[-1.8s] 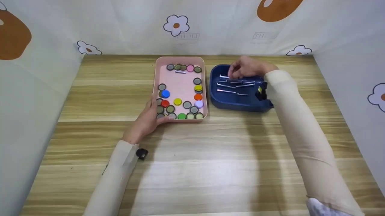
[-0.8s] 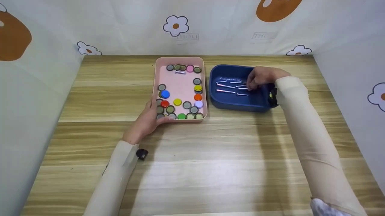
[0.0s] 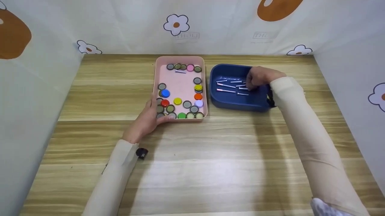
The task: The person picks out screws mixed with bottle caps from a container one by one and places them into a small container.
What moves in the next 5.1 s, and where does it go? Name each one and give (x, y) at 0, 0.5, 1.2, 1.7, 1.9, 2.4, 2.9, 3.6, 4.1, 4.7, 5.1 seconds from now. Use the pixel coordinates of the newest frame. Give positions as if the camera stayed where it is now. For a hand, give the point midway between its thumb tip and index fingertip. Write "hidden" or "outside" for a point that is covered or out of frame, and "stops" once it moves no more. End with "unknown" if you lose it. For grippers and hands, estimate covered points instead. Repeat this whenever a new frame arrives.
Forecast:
right hand: (247, 91) (246, 89) (236, 81) (228, 80) (223, 79) (212, 78) (202, 74) (191, 72) (186, 73) (181, 72) (176, 72)

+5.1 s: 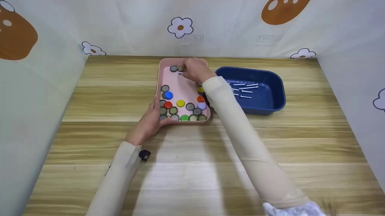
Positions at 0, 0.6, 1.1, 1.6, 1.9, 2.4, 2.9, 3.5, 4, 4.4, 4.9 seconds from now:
silver screw: (183, 74) (183, 74) (183, 74) (183, 74) (183, 74) (184, 74) (183, 75) (181, 72) (181, 69) (184, 70) (195, 72)
right hand: (180, 74) (180, 73) (184, 75) (187, 76) (187, 78) (185, 79) (186, 79) (185, 77) (184, 71) (188, 72) (198, 73)

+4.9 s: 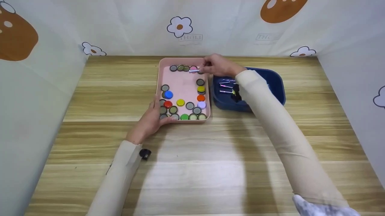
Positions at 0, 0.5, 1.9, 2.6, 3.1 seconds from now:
silver screw: (194, 71) (206, 73) (228, 83) (228, 88) (230, 89)
right hand: (198, 72) (210, 74) (232, 84) (232, 87) (234, 90)

